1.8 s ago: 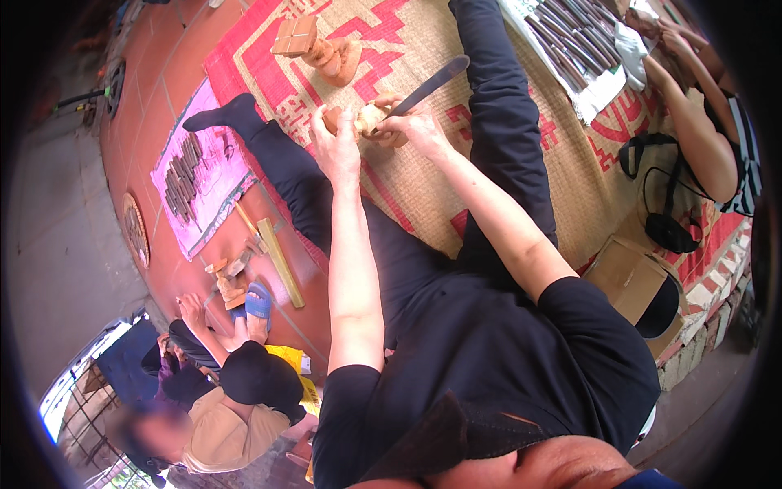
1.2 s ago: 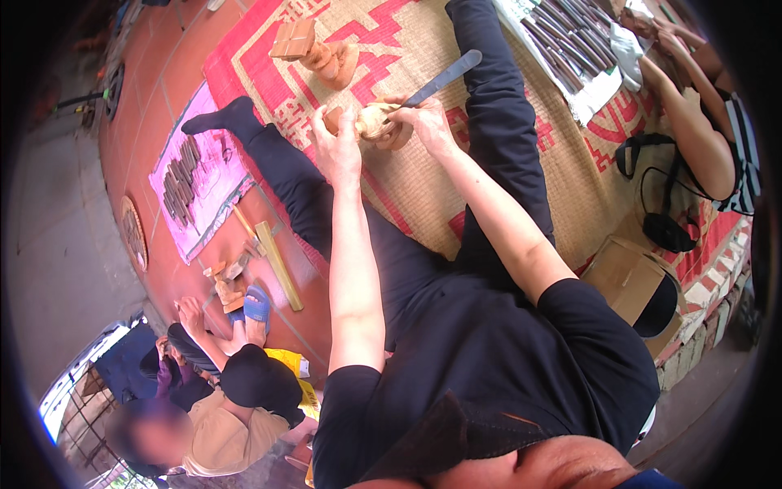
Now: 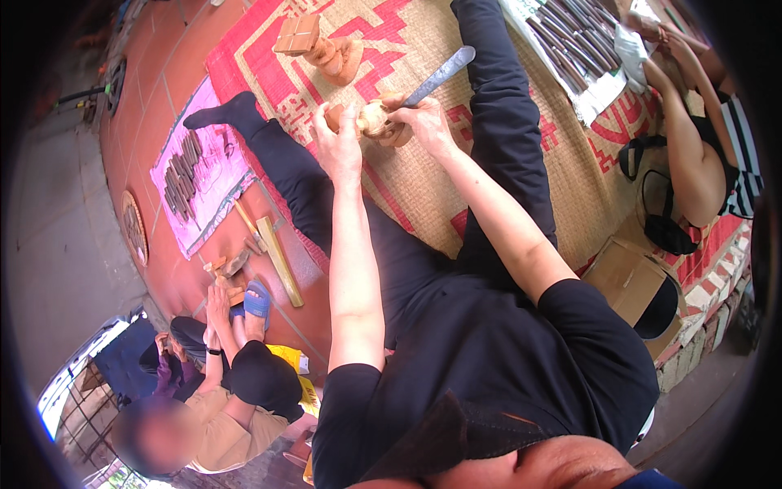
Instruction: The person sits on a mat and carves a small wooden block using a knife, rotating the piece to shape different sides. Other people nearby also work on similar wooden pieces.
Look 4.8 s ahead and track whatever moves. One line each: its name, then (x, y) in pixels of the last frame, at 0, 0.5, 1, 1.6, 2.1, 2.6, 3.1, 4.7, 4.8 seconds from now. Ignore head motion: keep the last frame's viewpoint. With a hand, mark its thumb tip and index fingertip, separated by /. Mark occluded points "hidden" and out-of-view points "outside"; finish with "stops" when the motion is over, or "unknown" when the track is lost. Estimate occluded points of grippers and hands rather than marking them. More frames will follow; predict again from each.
left hand: (351, 108)/(324, 106) (351, 108)/(324, 107) (349, 109)/(324, 107) (347, 110)/(323, 109) (348, 110)/(325, 107) (344, 111)/(323, 110) (344, 112)/(323, 110) (330, 118)/(320, 116) (329, 118)/(320, 116)

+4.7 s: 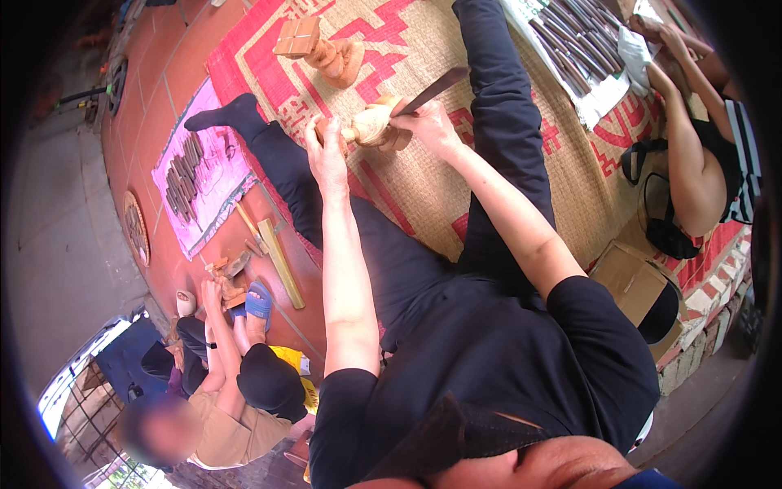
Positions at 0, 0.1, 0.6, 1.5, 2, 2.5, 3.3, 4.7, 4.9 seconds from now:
right hand: (392, 123)/(391, 119) (396, 118)/(396, 115) (391, 116)/(386, 103) (393, 109)/(386, 98) (392, 110)/(387, 101) (395, 107)/(392, 98) stops

